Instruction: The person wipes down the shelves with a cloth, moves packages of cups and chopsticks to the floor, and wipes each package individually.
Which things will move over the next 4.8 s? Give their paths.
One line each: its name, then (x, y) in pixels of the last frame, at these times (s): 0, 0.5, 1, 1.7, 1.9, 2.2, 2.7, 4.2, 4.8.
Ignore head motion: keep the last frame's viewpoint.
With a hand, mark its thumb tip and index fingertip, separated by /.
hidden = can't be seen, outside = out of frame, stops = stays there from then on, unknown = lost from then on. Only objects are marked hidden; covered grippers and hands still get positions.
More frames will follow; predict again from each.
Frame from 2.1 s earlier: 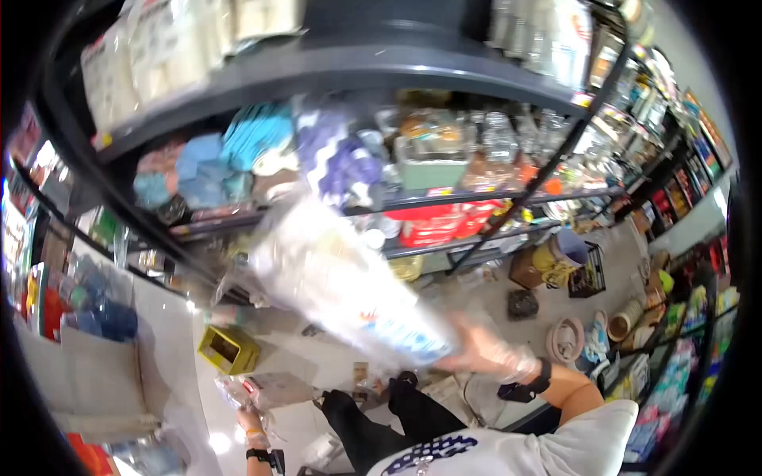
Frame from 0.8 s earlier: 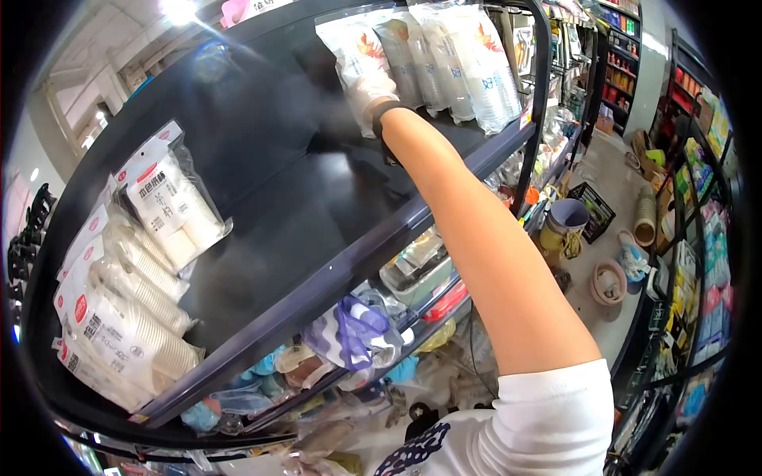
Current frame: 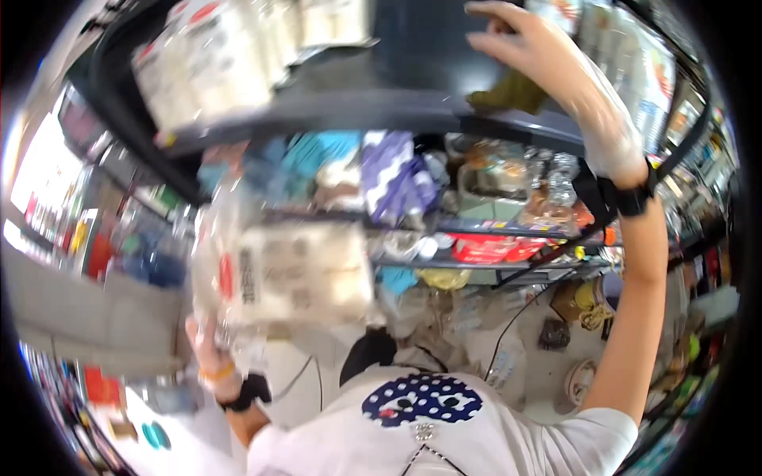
pack of paper cups with red logo: (295, 274) (359, 343) (333, 225) outside (327, 6) stops
clear pack of plastic cups with orange flower print: (220, 220) (317, 205) (203, 228) (174, 224) (173, 222) (191, 218) (216, 188) (567, 10) (559, 24)
olive green cloth: (510, 95) (471, 355) (474, 259) (395, 53) (380, 55) (390, 50) (341, 169) (592, 96) (583, 90)
left hand: (225, 333)/(209, 310) (254, 345)/(251, 326) (177, 303)/(151, 290) (155, 275)/(138, 267) (155, 281)/(134, 269) (161, 282)/(136, 271) (168, 265)/(151, 243) (303, 63)/(319, 62) (340, 59)/(347, 52)
right hand: (474, 43)/(478, 10) (422, 367)/(389, 308) (403, 258)/(378, 176) outside (325, 13)/(341, 6) outside (293, 149)/(324, 67) (589, 17)/(589, 12) (578, 32)/(579, 34)

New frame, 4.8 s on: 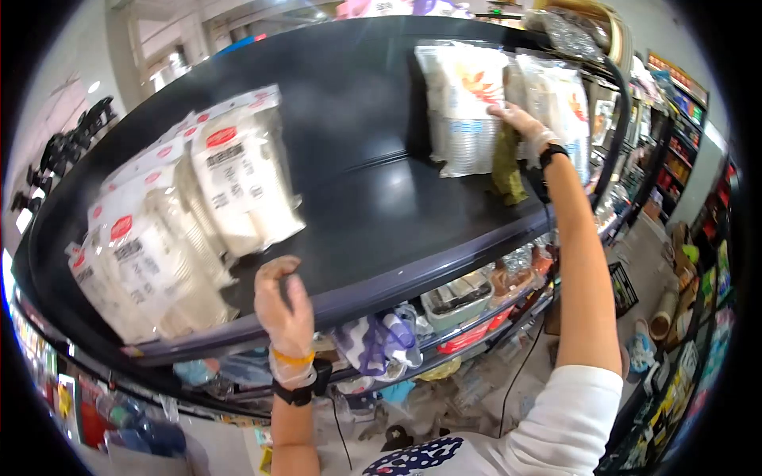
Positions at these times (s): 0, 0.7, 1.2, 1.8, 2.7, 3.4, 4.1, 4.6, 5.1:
olive green cloth: (507, 164) (462, 404) outside outside outside outside (595, 458) (599, 475) outside
left hand: (286, 278)/(290, 267) (436, 439)/(386, 393) outside outside outside outside outside outside/(577, 470) outside
right hand: (487, 108)/(486, 105) (494, 356)/(488, 315) (517, 442)/(514, 428) outside outside (546, 471)/(546, 469) (618, 435)/(616, 433) (634, 456)/(628, 455) (617, 457)/(610, 458)

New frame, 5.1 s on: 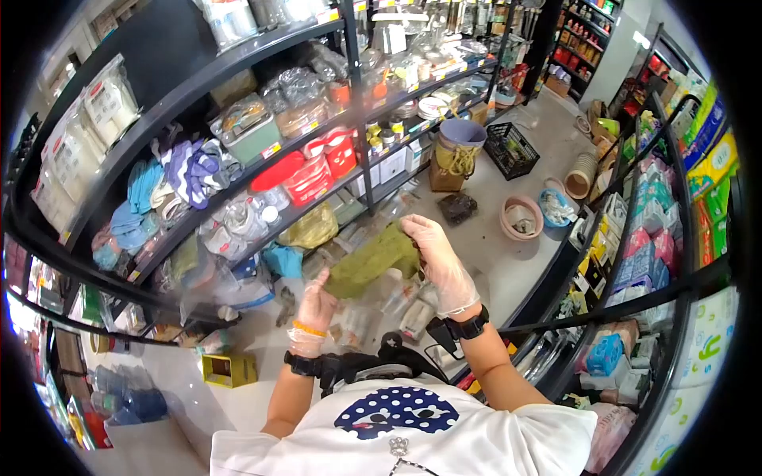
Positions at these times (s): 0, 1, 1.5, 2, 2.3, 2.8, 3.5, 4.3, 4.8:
olive green cloth: (373, 259) (314, 279) (318, 289) (337, 296) (334, 297) (334, 302) (377, 299) (371, 310) (378, 285)
clear pack of plastic cups with orange flower print: hidden (347, 318) (347, 318) (347, 318) (347, 318) (347, 318) (347, 318) (348, 318) (343, 294)
left hand: (325, 272)/(334, 265) (303, 275)/(302, 271) (305, 302)/(306, 301) (317, 307)/(317, 307) (325, 304)/(323, 303) (335, 307)/(332, 304) (337, 309)/(335, 310) (336, 341)/(335, 339) (328, 301)/(331, 298)
right hand: (400, 221)/(394, 225) (331, 280)/(325, 280) (324, 277)/(323, 278) (350, 285)/(348, 285) (342, 293)/(344, 290) (345, 293)/(343, 294) (382, 291)/(374, 292) (362, 310)/(365, 308) (371, 282)/(374, 281)

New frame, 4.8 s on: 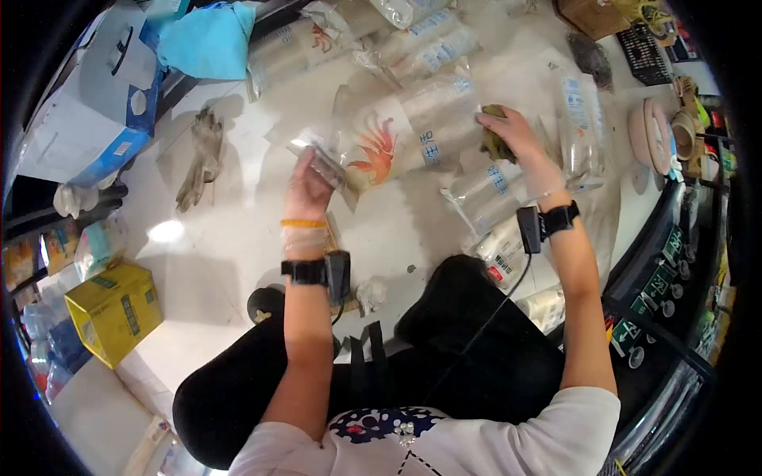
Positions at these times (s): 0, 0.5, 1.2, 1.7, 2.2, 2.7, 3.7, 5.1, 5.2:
olive green cloth: (495, 133) (428, 98) (407, 116) (297, 198) (304, 184) (318, 165) (314, 200) (389, 132) (410, 131)
clear pack of plastic cups with orange flower print: (399, 137) (349, 128) (314, 135) (314, 146) (323, 158) (317, 178) (297, 178) (339, 172) (330, 175)
left hand: (307, 151)/(320, 141) (321, 149)/(334, 145) (292, 163)/(315, 143) (230, 207)/(236, 155) (234, 207)/(252, 141) (267, 181)/(297, 140) (238, 196)/(266, 148) (279, 208)/(234, 209) (245, 219)/(217, 203)
right hand: (482, 118)/(480, 117) (429, 87)/(432, 72) (407, 109)/(401, 91) (297, 268)/(256, 231) (300, 237)/(273, 192) (309, 190)/(294, 137) (305, 255)/(279, 204) (393, 150)/(388, 131) (406, 135)/(401, 124)

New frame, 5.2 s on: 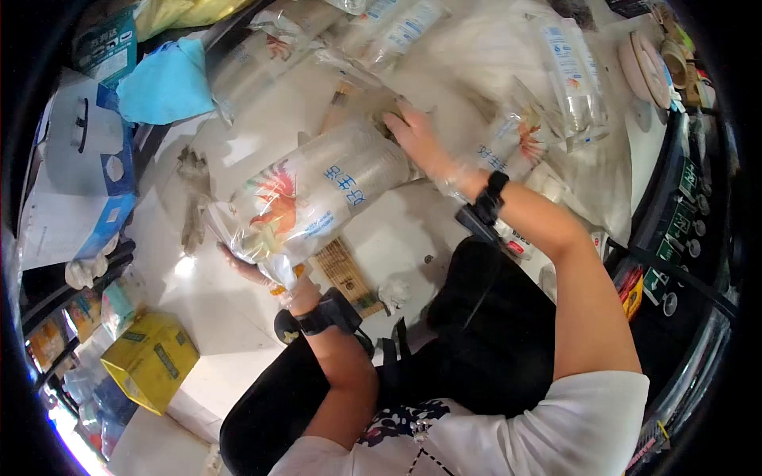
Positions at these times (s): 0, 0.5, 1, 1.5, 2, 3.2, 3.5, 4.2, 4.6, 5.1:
olive green cloth: (391, 124) (360, 175) (335, 213) (420, 159) (401, 135) (220, 207) (238, 227) (297, 182) (293, 265) (288, 285)
clear pack of plastic cups with orange flower print: (316, 193) (305, 206) (292, 232) (337, 182) (355, 216) (313, 217) (311, 225) (294, 233) (256, 244) (273, 216)
left hand: (245, 255)/(216, 245) (234, 260)/(227, 237) (218, 271)/(230, 207) (269, 272)/(257, 188) (243, 254)/(220, 196) (232, 239)/(249, 193) (228, 255)/(240, 206) (209, 258)/(232, 207) (191, 284)/(198, 231) (210, 266)/(225, 215)
right hand: (386, 129)/(379, 118) (374, 199)/(342, 180) (344, 248)/(307, 191) (403, 166)/(374, 133) (404, 207)/(373, 162) (228, 234)/(193, 188) (253, 250)/(227, 208) (296, 216)/(268, 166) (279, 278)/(296, 240) (240, 248)/(258, 241)

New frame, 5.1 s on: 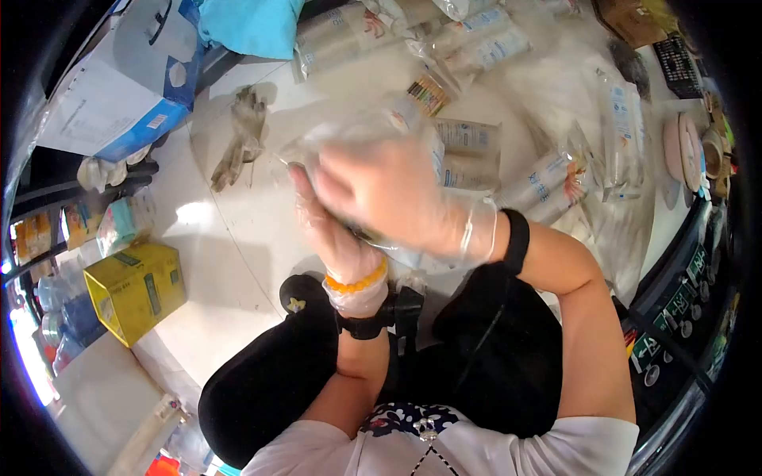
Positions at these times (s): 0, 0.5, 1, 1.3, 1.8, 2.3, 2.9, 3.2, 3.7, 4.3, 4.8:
olive green cloth: (363, 228) (336, 208) (411, 145) (416, 160) (346, 236) (355, 172) (405, 115) (425, 219) (507, 146) (485, 130) (429, 198)
clear pack of plastic cups with orange flower print: (375, 155) (377, 159) (389, 188) (399, 192) (387, 163) (399, 190) (414, 195) (423, 163) (426, 176) (431, 172) (403, 151)
left hand: (287, 182)/(321, 138) (308, 195)/(316, 159) (315, 171)/(339, 143) (321, 169)/(345, 148) (292, 175)/(317, 154) (300, 160)/(334, 137) (331, 150)/(372, 134) (326, 156)/(354, 142) (325, 169)/(361, 142) (343, 188)/(367, 150) (328, 182)/(344, 148)
right hand: (325, 174)/(347, 174) (332, 201)/(351, 201) (371, 107)/(376, 109) (374, 139)/(371, 122) (345, 197)/(365, 186) (346, 153)/(365, 158) (394, 88)/(408, 74) (412, 239)/(416, 222) (504, 114)/(494, 86) (477, 119)/(476, 98) (444, 208)/(445, 172)

